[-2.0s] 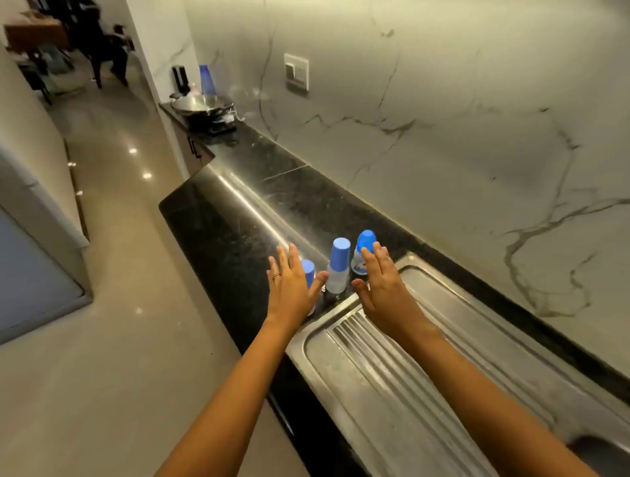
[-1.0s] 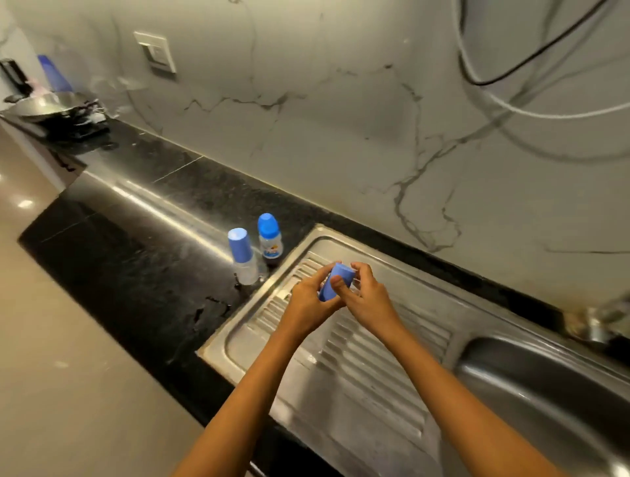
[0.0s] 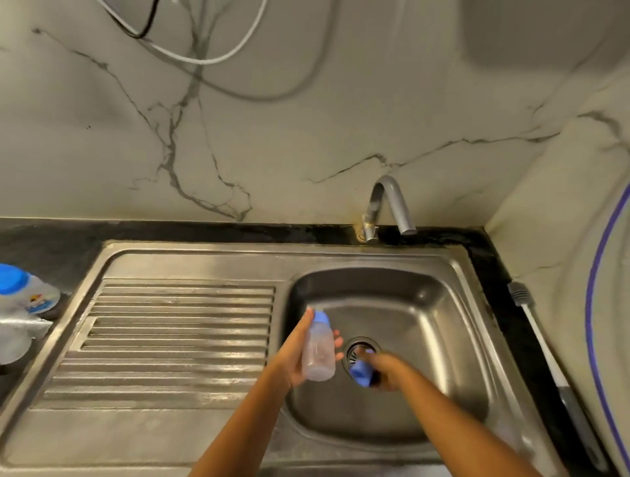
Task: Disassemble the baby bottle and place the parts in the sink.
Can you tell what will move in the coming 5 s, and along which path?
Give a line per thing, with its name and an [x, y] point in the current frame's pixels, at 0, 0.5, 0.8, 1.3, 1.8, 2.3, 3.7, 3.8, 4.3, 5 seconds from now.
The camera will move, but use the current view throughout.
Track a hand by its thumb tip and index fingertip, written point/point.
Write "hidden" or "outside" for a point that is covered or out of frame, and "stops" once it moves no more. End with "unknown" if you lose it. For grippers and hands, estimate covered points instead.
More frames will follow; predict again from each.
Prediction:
clear baby bottle body: [318, 354] [333, 364] [335, 338] [329, 352] [333, 361] [325, 369] [316, 377] [320, 381] [332, 396] [332, 396]
periwinkle bottle cap: [361, 373] [343, 386] stops
periwinkle screw ring: [320, 318] [344, 333] [346, 307] [346, 322] [349, 322] [386, 404] [361, 360] stops
clear bottle nipple: hidden hidden hidden hidden hidden [343, 331] [357, 318] stops
left hand: [317, 310]/[337, 329] [356, 350]/[344, 332] [349, 311]/[347, 317] [342, 328]/[353, 335] [351, 340]/[353, 338] [333, 345]/[335, 352] [323, 374]/[301, 371] [325, 372]/[305, 368] [241, 313]/[226, 309] [15, 349]/outside
right hand: [355, 355]/[358, 367] [339, 302]/[348, 337] [337, 290]/[339, 304] [334, 307]/[343, 320] [347, 322]/[342, 327] [396, 419]/[381, 400] [371, 362]/[369, 365] [370, 354]/[369, 357] [268, 299]/[266, 302] [97, 347]/[105, 350]

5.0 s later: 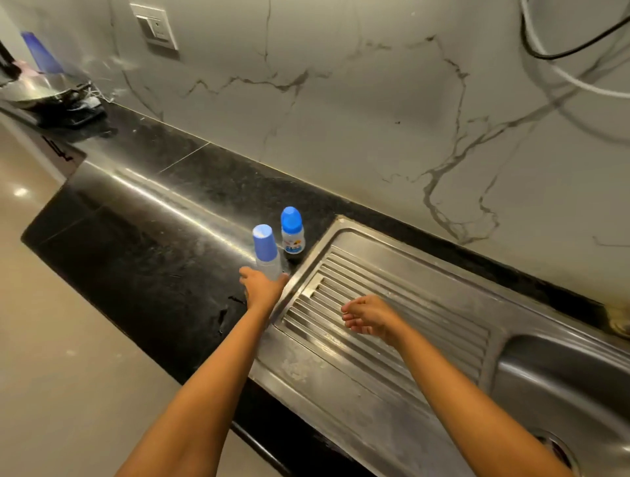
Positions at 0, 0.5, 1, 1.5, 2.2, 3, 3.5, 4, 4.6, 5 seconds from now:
clear baby bottle body: [270, 269] [301, 276] [468, 385] [589, 474] [549, 462] [571, 438] [549, 436] [498, 433] hidden hidden
periwinkle bottle cap: [264, 241] [298, 248] [495, 339] outside outside stops
periwinkle screw ring: hidden hidden [503, 364] outside [616, 476] outside outside outside outside outside
clear bottle nipple: hidden hidden hidden hidden [618, 467] outside outside outside outside outside
left hand: [288, 278]/[256, 272] [317, 276]/[300, 264] [504, 392]/[479, 382] outside outside/[562, 452] outside [592, 421]/[586, 450] [530, 454]/[491, 422] outside outside
right hand: [345, 309]/[343, 313] [374, 320]/[370, 323] [532, 342]/[514, 357] outside/[618, 425] outside [623, 420]/[614, 418] outside [626, 462]/outside outside outside

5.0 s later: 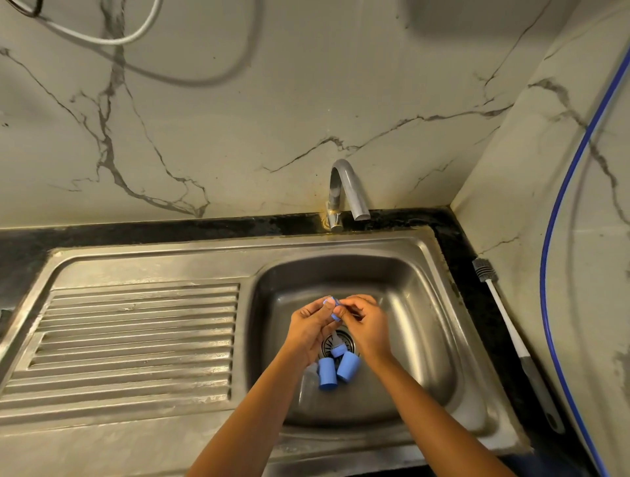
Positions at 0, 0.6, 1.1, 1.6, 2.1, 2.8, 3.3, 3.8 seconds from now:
periwinkle screw ring: [336, 310] [336, 298] [378, 339] [394, 395] stops
clear bottle nipple: [337, 306] [327, 315] [319, 322] hidden hidden hidden hidden hidden
left hand: [334, 302]/[340, 303] [332, 290]/[344, 296] [324, 322]/[325, 318] [305, 332]/[303, 333] [290, 320]/[279, 316] [220, 291]/[220, 291] [44, 318]/[37, 319] outside
right hand: [340, 310]/[341, 306] [341, 293]/[335, 303] [376, 335]/[381, 351] [388, 368]/[389, 373] [336, 348]/[333, 350] [247, 311]/[244, 314] [105, 321]/[97, 327] [84, 321]/[88, 322]

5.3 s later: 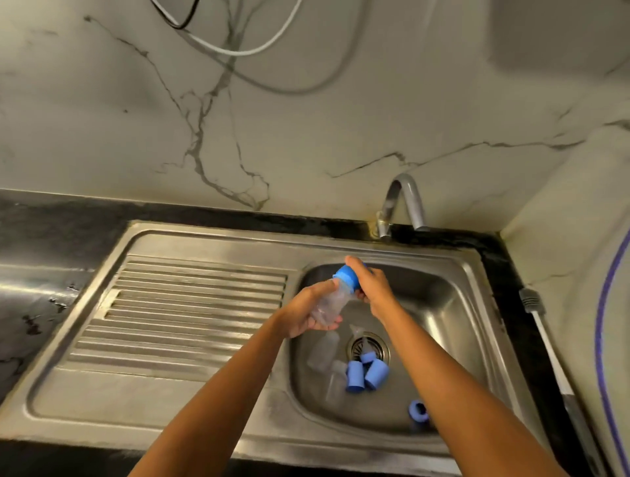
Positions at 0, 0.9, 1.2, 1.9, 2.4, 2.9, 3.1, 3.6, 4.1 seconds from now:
printed baby bottle body: [331, 303] [358, 322] [362, 332] [356, 328] [325, 324] [333, 309] [350, 320] stops
translucent blue dome cap: [348, 274] [372, 401] stops
bright blue screw ring: [344, 281] [373, 316] [376, 313] [381, 318] [393, 315] [381, 322] [381, 311] [382, 299] [388, 291]
clear bottle nipple: hidden hidden hidden hidden [408, 315] [395, 318] [394, 306] [391, 294] hidden
left hand: [337, 282]/[343, 295] [379, 328]/[361, 315] [382, 307]/[370, 320] [383, 304]/[372, 315] [341, 316]/[323, 314] [349, 305]/[340, 305] [372, 305]/[371, 314] [379, 295]/[389, 301] [388, 282]/[395, 289]
right hand: [348, 258]/[347, 274] [372, 293]/[377, 319] [369, 293]/[382, 310] [374, 299]/[378, 314] [393, 326]/[392, 306] [384, 333]/[398, 315] [384, 321]/[398, 304] [388, 308]/[391, 295] [390, 298]/[390, 289]

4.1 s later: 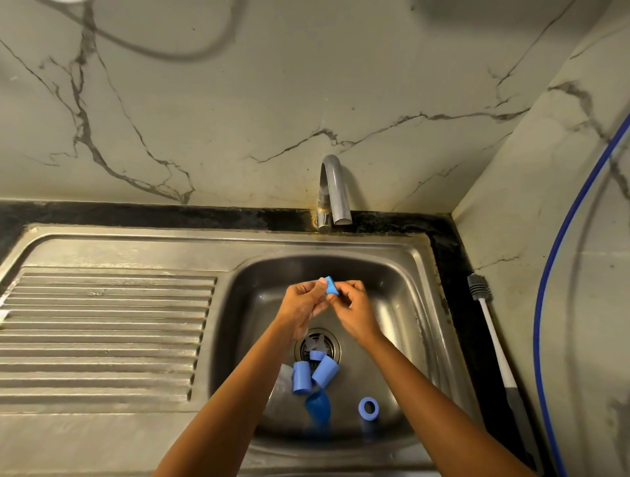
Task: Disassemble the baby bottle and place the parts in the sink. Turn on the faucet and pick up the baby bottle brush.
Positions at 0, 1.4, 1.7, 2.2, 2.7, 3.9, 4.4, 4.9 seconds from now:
bright blue screw ring: [331, 286] [369, 355] stops
left hand: [323, 279]/[333, 286] [311, 265]/[302, 261] [328, 224]/[316, 214] [326, 213]/[330, 217] [326, 210]/[330, 212] [324, 210]/[323, 206] [319, 214]/[323, 217] [317, 210]/[325, 220]
right hand: [329, 297]/[330, 286] [353, 332]/[355, 332] [345, 324]/[347, 316] [341, 316]/[344, 307] [342, 306]/[344, 299] [350, 303]/[356, 295] stops

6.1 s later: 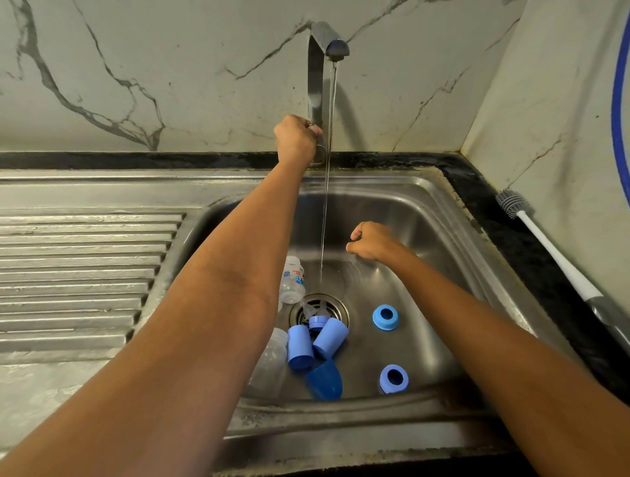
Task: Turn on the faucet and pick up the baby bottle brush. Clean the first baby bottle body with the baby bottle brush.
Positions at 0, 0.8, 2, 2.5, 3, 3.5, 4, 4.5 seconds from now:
printed baby bottle body: [292, 280] [292, 280] [293, 282] [295, 281] [321, 220] [329, 206] [323, 210] [323, 221]
grey and white bottle brush: [581, 283] [581, 283] [549, 258] [397, 278] [428, 270] [438, 268] [428, 270] [428, 272]
left hand: [306, 131]/[315, 135] [298, 171]/[287, 167] [287, 283]/[298, 260] [292, 275]/[310, 270] [335, 225]/[311, 211] [311, 182]/[337, 208] [339, 224]/[319, 200] [336, 242]/[310, 210]
right hand: [354, 247]/[361, 241] [359, 245]/[363, 246] [505, 241]/[529, 222] [377, 261]/[369, 251] [413, 247]/[408, 235] [422, 241]/[421, 230] [397, 236]/[397, 244] [398, 247]/[390, 261]

